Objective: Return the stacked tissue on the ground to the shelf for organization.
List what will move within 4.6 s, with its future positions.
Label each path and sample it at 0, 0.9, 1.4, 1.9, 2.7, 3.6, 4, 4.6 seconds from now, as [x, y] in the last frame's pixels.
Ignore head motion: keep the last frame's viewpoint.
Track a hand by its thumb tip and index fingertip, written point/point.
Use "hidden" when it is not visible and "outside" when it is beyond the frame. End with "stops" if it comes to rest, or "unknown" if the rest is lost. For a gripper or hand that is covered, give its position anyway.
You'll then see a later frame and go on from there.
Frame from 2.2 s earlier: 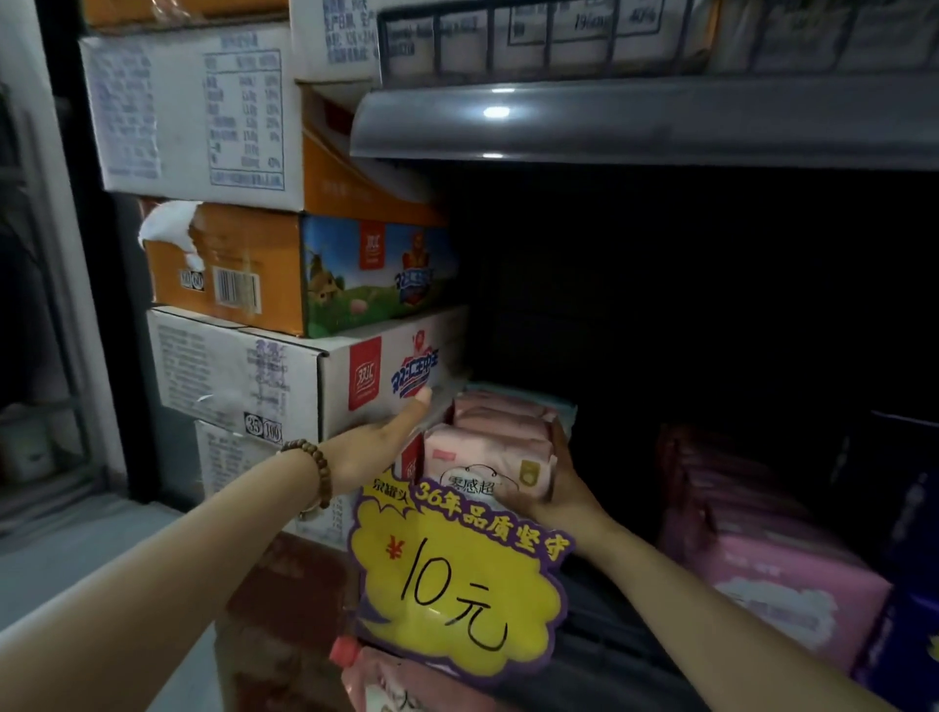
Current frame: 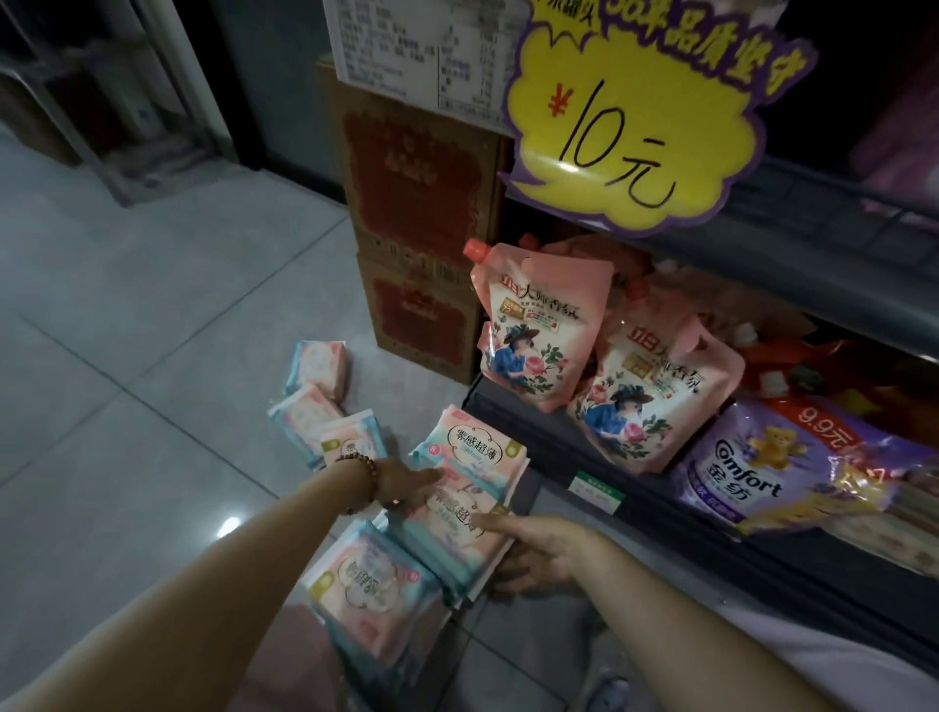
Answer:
pink and blue tissue pack: [455, 521] outside [667, 57] [640, 74] [661, 25] stops
pink and blue tissue pack bunch: [370, 587] [370, 587] [370, 587] [370, 587] [370, 587] [374, 589] [412, 545] [431, 518]
yellow and purple price sign: [634, 117] [621, 159] [584, 181] [606, 174] [628, 169] stops
left hand: [445, 467]/[422, 509] outside [580, 169]/[589, 138] [602, 142]/[601, 109] [462, 319]/[437, 266] [344, 570]/[320, 566] [397, 526]/[402, 526] [389, 484]/[371, 487]
right hand: [465, 528]/[473, 533] outside [706, 24]/outside outside [535, 302]/[527, 245] [387, 596]/[397, 606] [441, 483]/[441, 481] [447, 528]/[477, 518]

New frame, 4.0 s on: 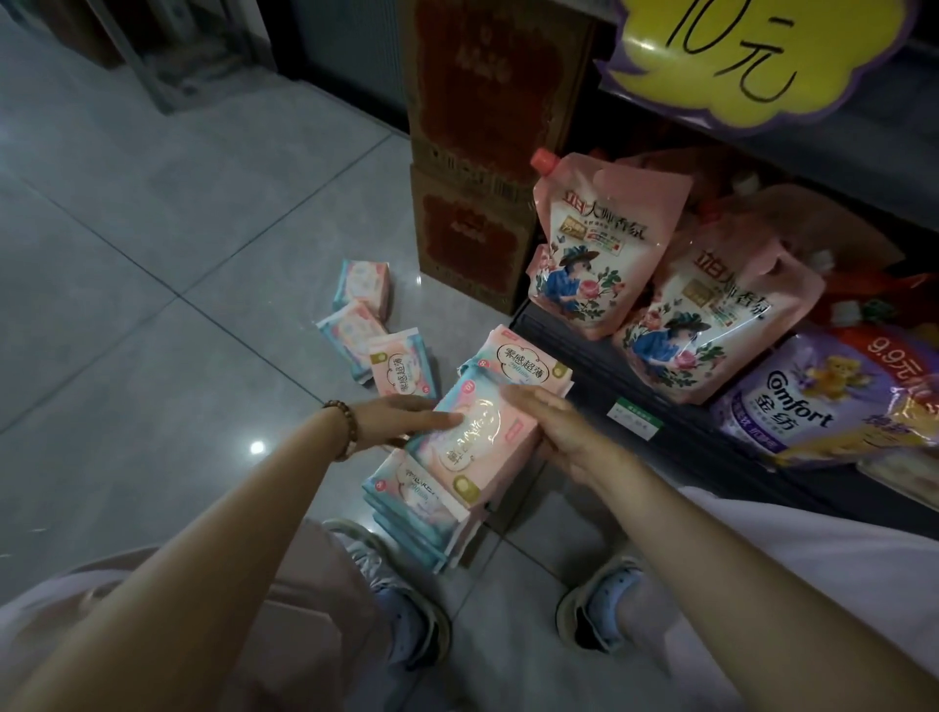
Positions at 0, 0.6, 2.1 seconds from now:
pink and blue tissue pack bunch: [474, 436] [480, 425] outside
left hand: [465, 415]/[457, 426] [441, 391]/[422, 396] outside
right hand: [500, 386]/[495, 389] [493, 436]/[518, 433] outside

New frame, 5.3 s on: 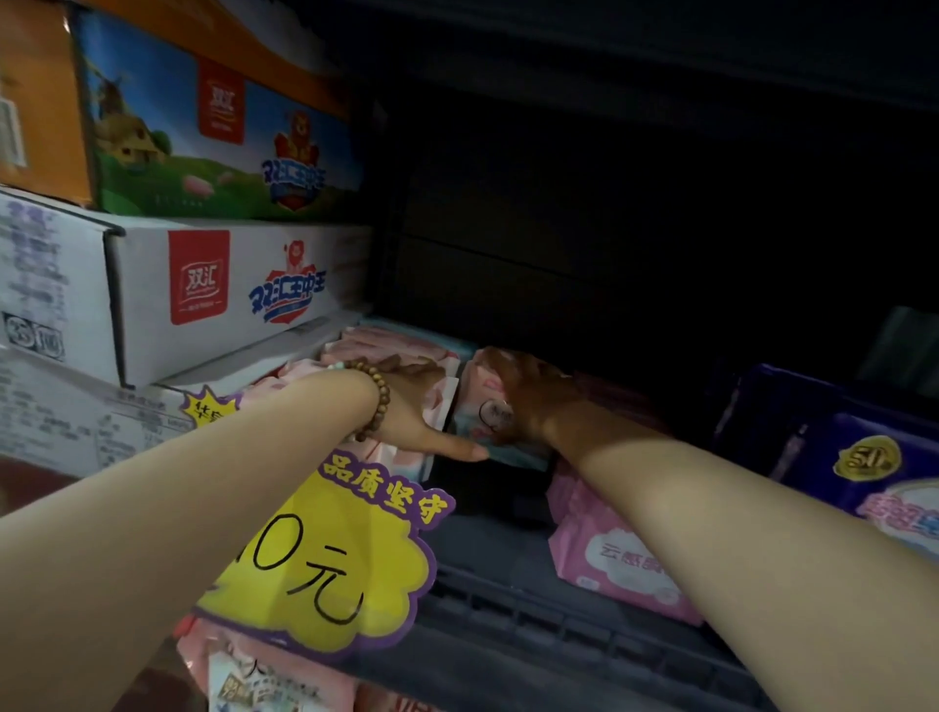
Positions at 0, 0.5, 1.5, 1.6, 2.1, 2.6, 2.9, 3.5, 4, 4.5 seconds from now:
right hand: [487, 442]/[486, 346] [474, 422]/[485, 375] outside outside outside outside outside outside outside unknown

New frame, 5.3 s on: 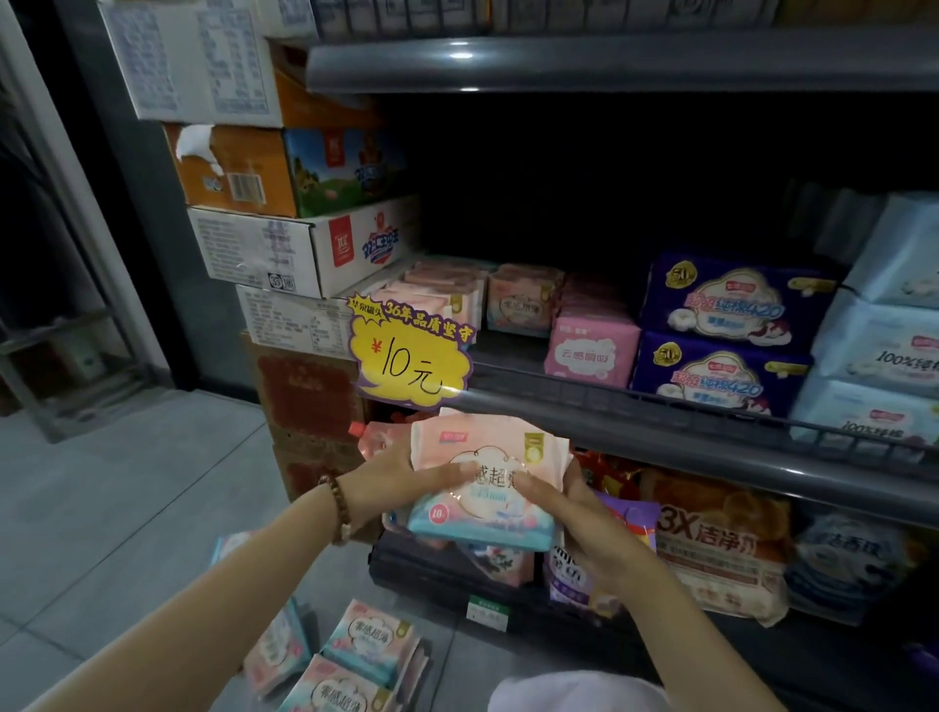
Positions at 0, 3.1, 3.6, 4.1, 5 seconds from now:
pink and blue tissue pack: [489, 479] [501, 328] [499, 323] stops
right hand: [509, 491]/[522, 446] [487, 338]/[493, 279] [484, 322]/[499, 291] [381, 523]/[385, 493] outside

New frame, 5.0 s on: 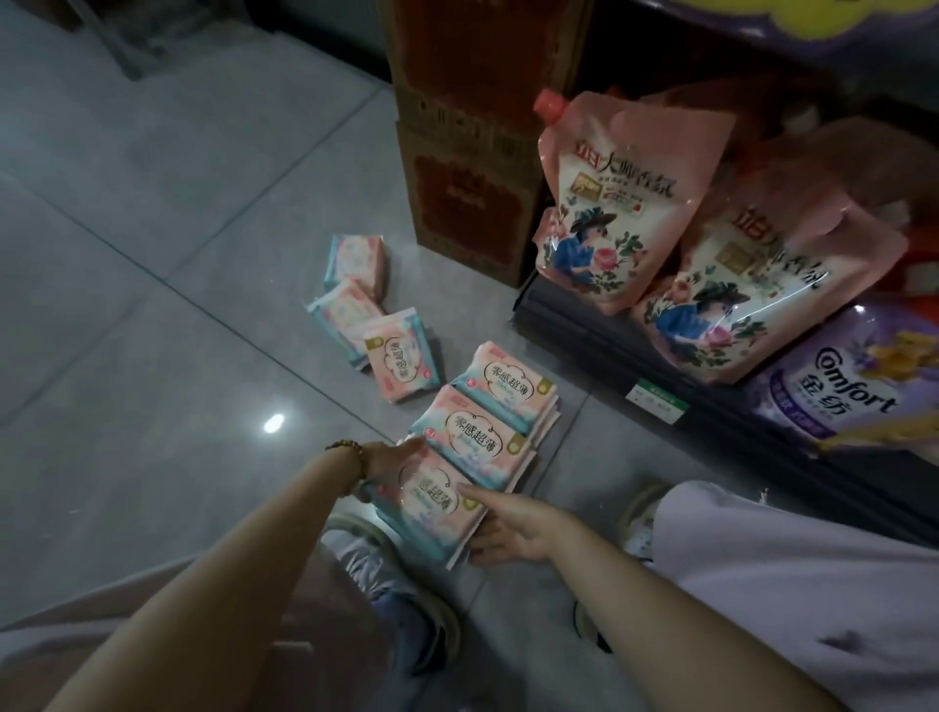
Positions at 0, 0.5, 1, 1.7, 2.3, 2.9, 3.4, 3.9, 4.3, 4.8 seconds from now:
pink and blue tissue pack: [430, 499] [565, 364] hidden outside outside stops
pink and blue tissue pack: [401, 354] [401, 354] [401, 354] [401, 354] [401, 354] [401, 354] [401, 355] [400, 344] [420, 288] [388, 369]
pink and blue tissue pack: [348, 319] [348, 319] [348, 319] [348, 319] [348, 319] [348, 319] [348, 319] [339, 313] [365, 342] [351, 362]
yellow and purple price sign: [800, 15] [800, 15] [800, 15] outside outside outside stops
left hand: [426, 435]/[405, 480] [517, 296]/[512, 314] unknown
right hand: [453, 490]/[454, 517] [591, 388]/[591, 357] unknown

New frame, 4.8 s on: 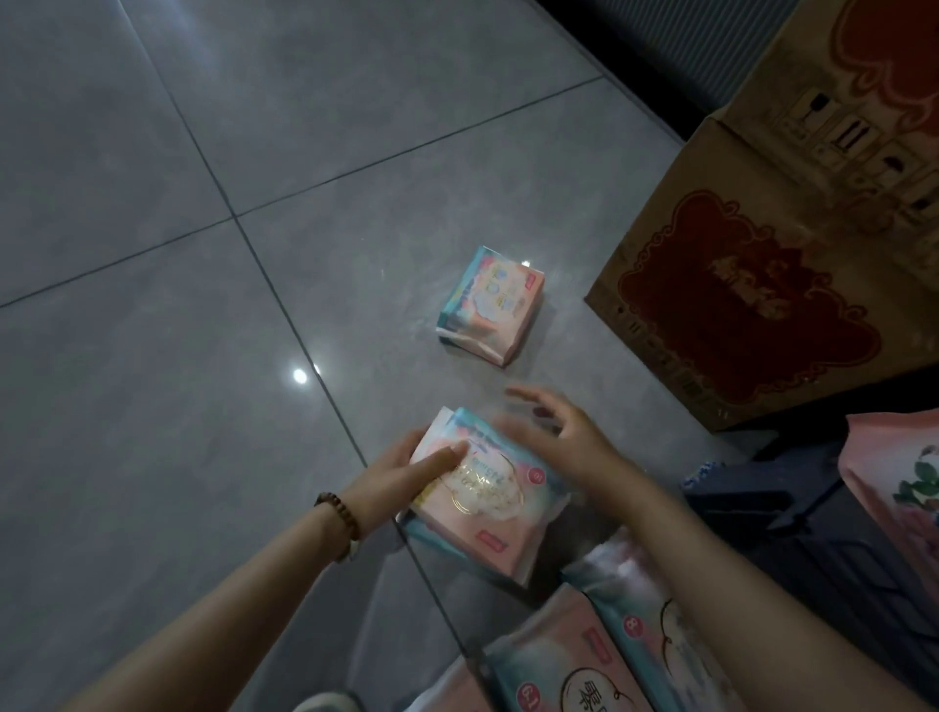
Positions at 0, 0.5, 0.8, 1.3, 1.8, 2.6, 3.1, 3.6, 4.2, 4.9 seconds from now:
pink and blue tissue pack: [484, 492] [478, 497] [478, 497] [478, 497] [478, 497] [632, 485] hidden hidden hidden hidden
pink and blue tissue pack: [448, 540] [448, 540] [448, 540] [448, 540] [448, 540] outside hidden hidden hidden hidden
pink and blue tissue pack: [491, 304] [490, 299] [491, 317] [509, 403] [509, 465] [868, 389] hidden hidden hidden hidden
left hand: [462, 444]/[453, 433] [451, 281]/[450, 295] [514, 365]/[462, 309] [507, 427]/[500, 324] [496, 412]/[469, 379] unknown
right hand: [489, 416]/[497, 387] [497, 311]/[496, 334] [524, 271]/[510, 307] [573, 338]/[550, 349] [548, 465]/[532, 465] outside/[767, 344] unknown

